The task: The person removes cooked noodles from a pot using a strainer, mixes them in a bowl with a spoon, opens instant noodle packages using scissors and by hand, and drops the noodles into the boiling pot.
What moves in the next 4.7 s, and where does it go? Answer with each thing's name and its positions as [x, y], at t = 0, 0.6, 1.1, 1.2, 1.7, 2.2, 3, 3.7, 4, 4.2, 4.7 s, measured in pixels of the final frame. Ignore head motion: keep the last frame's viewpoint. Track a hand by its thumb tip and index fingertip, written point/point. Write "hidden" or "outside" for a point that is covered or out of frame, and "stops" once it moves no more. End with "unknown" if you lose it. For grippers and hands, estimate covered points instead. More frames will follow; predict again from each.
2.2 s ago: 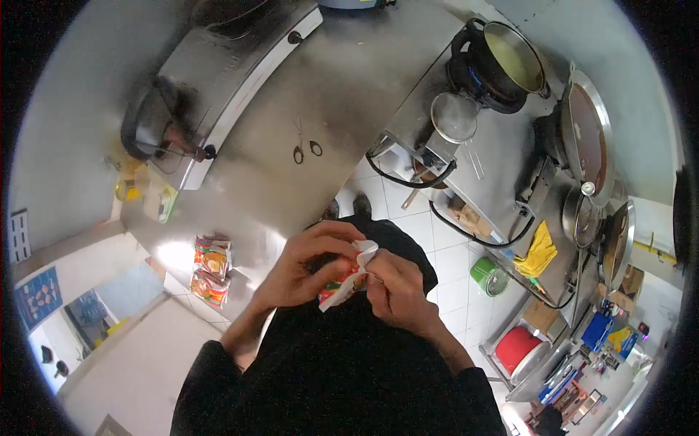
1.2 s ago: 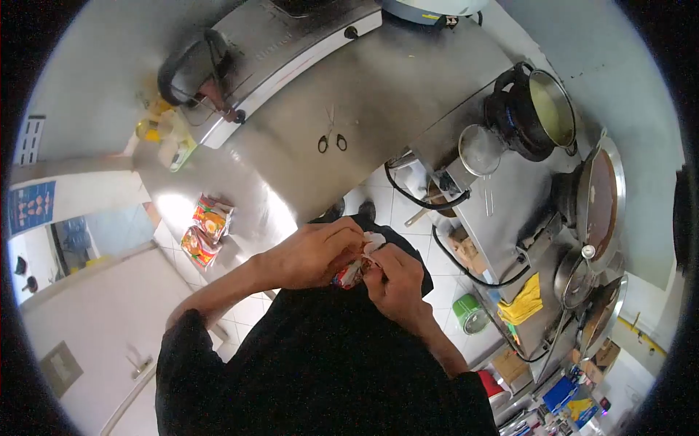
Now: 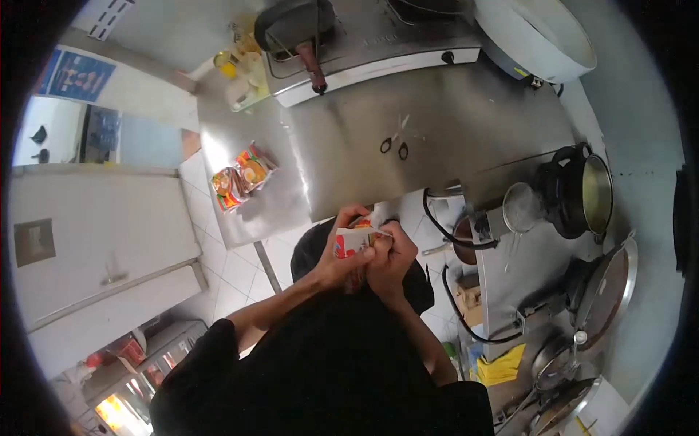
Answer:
orange instant noodle packet: [356, 244] [356, 254] [325, 156] [326, 148] [350, 154] [355, 146] [351, 150] [340, 143] [337, 147] [332, 145] [328, 149]
black-handled scissors: [398, 138] [398, 138] [398, 136] [398, 142] [360, 183] [348, 171] [356, 162] [394, 155] stops
left hand: [374, 254]/[366, 214] [347, 243]/[371, 219] [319, 146]/[319, 139] [316, 139]/[315, 133] [335, 141]/[336, 144] [339, 149]/[340, 148] [335, 151]/[337, 148] [332, 141]/[333, 143] [329, 139]/[330, 141] [328, 140]/[328, 141] [320, 143]/[321, 143]
right hand: [384, 232]/[379, 240] [382, 239]/[371, 243] [393, 141]/[409, 137] [388, 151]/[404, 148] [369, 176]/[358, 179] [360, 161]/[337, 163] [368, 145]/[346, 153] [335, 153]/[338, 138] [326, 157]/[335, 142] [322, 157]/[330, 147] [319, 162]/[324, 158]

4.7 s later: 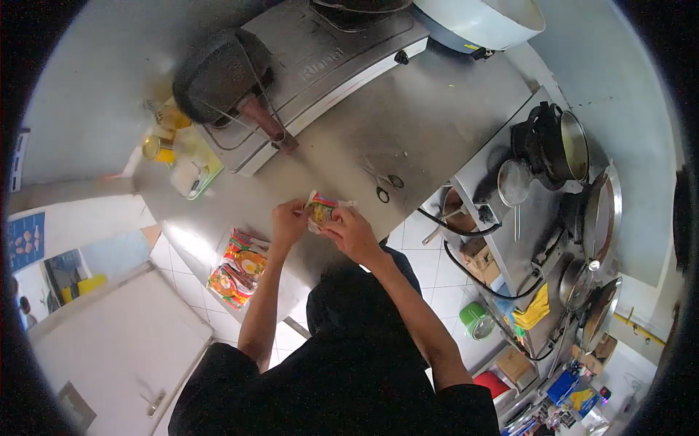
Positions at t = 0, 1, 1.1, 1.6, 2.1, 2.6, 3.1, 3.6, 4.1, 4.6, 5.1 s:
orange instant noodle packet: [324, 213] [332, 211] [330, 213] [353, 210] [345, 227] [334, 261] [324, 257] [522, 178] [607, 146] [604, 135] [603, 139]
pair of seasoning sachets: hidden hidden hidden hidden hidden [334, 245] [307, 204] stops
left hand: [311, 207]/[310, 206] [322, 215]/[322, 210] [320, 218]/[316, 209] [346, 229]/[344, 212] [352, 236]/[337, 229] [303, 244]/[323, 232] [292, 240]/[319, 231] [508, 144]/[523, 154] [622, 139]/[614, 122] [600, 131]/[598, 128] [599, 117]/[591, 123]
right hand: [326, 233]/[328, 226] [339, 220]/[344, 216] [340, 221]/[341, 218] [354, 222]/[360, 211] [355, 230]/[353, 219] [361, 254]/[360, 250] [352, 256]/[348, 251] [531, 207]/[543, 185] [606, 162]/[618, 150] [602, 147]/[610, 142] [614, 153]/[609, 149]

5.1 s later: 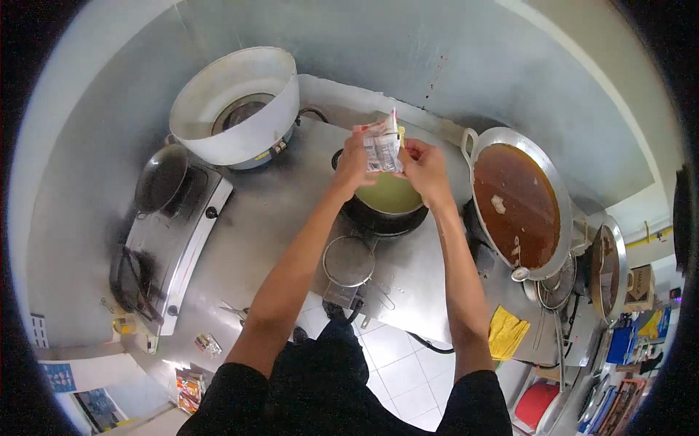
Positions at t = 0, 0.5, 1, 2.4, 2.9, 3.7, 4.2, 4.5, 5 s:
orange instant noodle packet: [380, 145] [386, 141] [392, 134] [379, 148] [389, 149] [380, 132] [310, 185] [240, 279] [193, 301]
dry yellow noodle block: [401, 135] [409, 143] [414, 144] [405, 159] [409, 158] [411, 153] [371, 176] hidden hidden
left hand: [354, 129]/[366, 138] [369, 118]/[361, 126] [385, 165]/[385, 154] [374, 116]/[364, 129] [398, 123]/[389, 119] [386, 125]/[375, 123] [285, 167]/[288, 163] [238, 294]/[235, 291] [195, 396]/[184, 389]
right hand: [399, 149]/[394, 150] [400, 148]/[393, 147] [405, 144]/[405, 157] [401, 151]/[398, 154] [406, 155]/[417, 151] [422, 148]/[422, 150] [381, 213]/[381, 203] [252, 273]/[254, 268] [200, 379]/[197, 375]

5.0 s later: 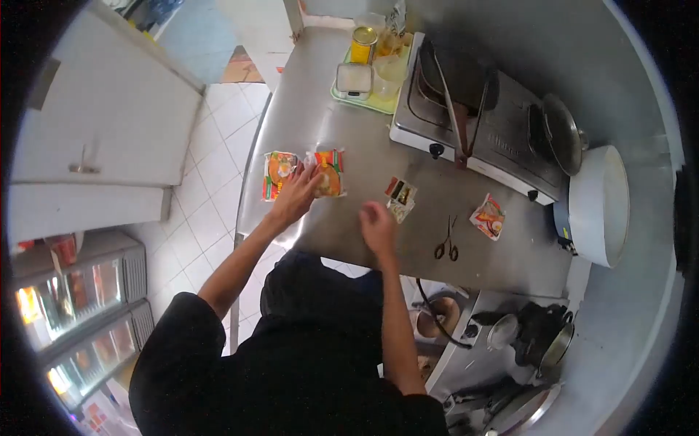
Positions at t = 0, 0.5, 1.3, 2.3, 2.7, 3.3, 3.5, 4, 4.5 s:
orange instant noodle packet: [307, 171] [347, 178] [338, 241] [341, 214] [338, 206] [325, 226] [325, 226] [326, 222] [329, 228]
left hand: [313, 191]/[319, 173] [328, 192]/[336, 178] [339, 274]/[365, 213] [330, 218]/[336, 210] [310, 183]/[303, 160] [323, 192]/[333, 206] [322, 194]/[331, 205] [321, 188]/[339, 202] [328, 195]/[341, 206]
right hand: [364, 211]/[368, 205] [336, 189]/[352, 178] [354, 243]/[355, 240] [336, 255]/[349, 239] [327, 236]/[356, 211] [321, 242]/[334, 229] [331, 245]/[334, 232] [326, 237]/[338, 223] [331, 242]/[340, 235]

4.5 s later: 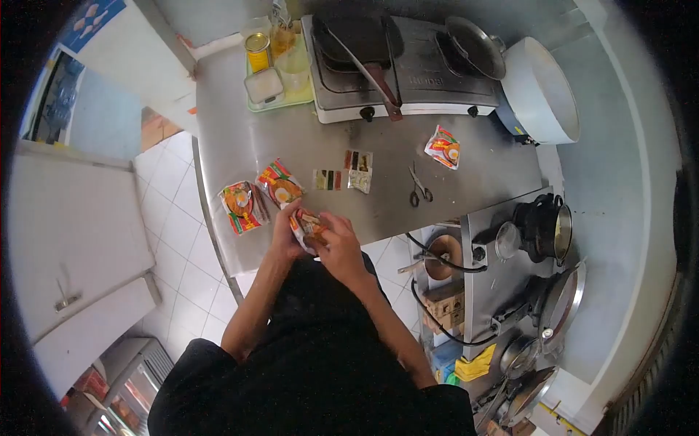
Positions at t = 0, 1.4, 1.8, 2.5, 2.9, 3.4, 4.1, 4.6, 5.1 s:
orange instant noodle packet: [307, 230] [562, 189] [549, 216] [387, 144] stops
orange instant noodle packet: [281, 184] [281, 184] [281, 184] [283, 183] [302, 188] [327, 230] [354, 259] [378, 235] [351, 250]
left hand: [292, 201]/[308, 205] [593, 191]/[585, 184] [592, 211]/[590, 215] [292, 204]/[289, 167] [288, 176]/[309, 181] [333, 203]/[343, 204] [380, 255]/[375, 232] [383, 223]/[392, 211] [350, 195]/[389, 202]
right hand: [317, 240]/[321, 230] [588, 249]/[588, 250] [582, 252]/[591, 249] [359, 190]/[362, 172] [303, 199]/[310, 184] [338, 228]/[341, 225] [393, 244]/[387, 239] [402, 248]/[400, 244] [375, 247]/[374, 222]

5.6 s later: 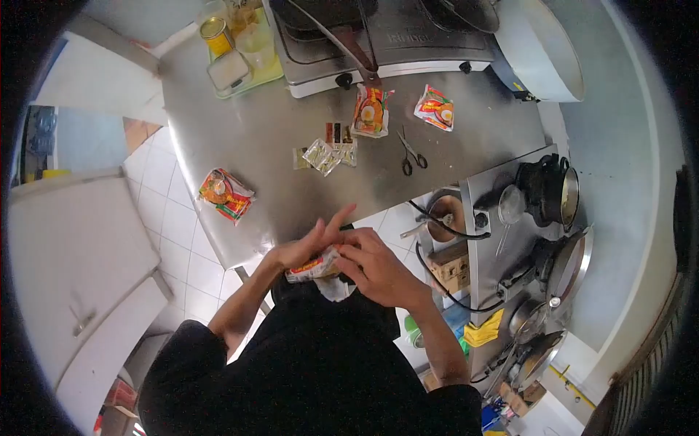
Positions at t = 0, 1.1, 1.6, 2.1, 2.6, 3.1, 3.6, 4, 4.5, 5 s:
orange instant noodle packet: [321, 269] [316, 267] [301, 245] [303, 245] [289, 246] [289, 248] [279, 221] [378, 228] [635, 239] [613, 231]
oil and sauce sachet strip: hidden [362, 269] [326, 136] [331, 117] [331, 117] [331, 117] [331, 117] [331, 117] hidden hidden
silver seasoning sachet: hidden hidden hidden hidden hidden hidden [315, 177] [341, 150] hidden hidden
left hand: [318, 222]/[356, 211] [290, 288]/[349, 253] [281, 271]/[322, 231] [290, 272]/[323, 231] [281, 271]/[314, 235] [284, 272]/[306, 240] [266, 246]/[293, 208] [353, 256]/[370, 210] [585, 186]/[579, 181] [586, 183]/[588, 176]
right hand: [338, 264]/[341, 252] [340, 285]/[334, 278] [332, 237]/[332, 221] [325, 243]/[324, 227] [321, 241]/[316, 227] [313, 235]/[311, 225] [341, 187]/[343, 174] [382, 229]/[379, 215] [587, 216]/[590, 209] [577, 199]/[576, 195]

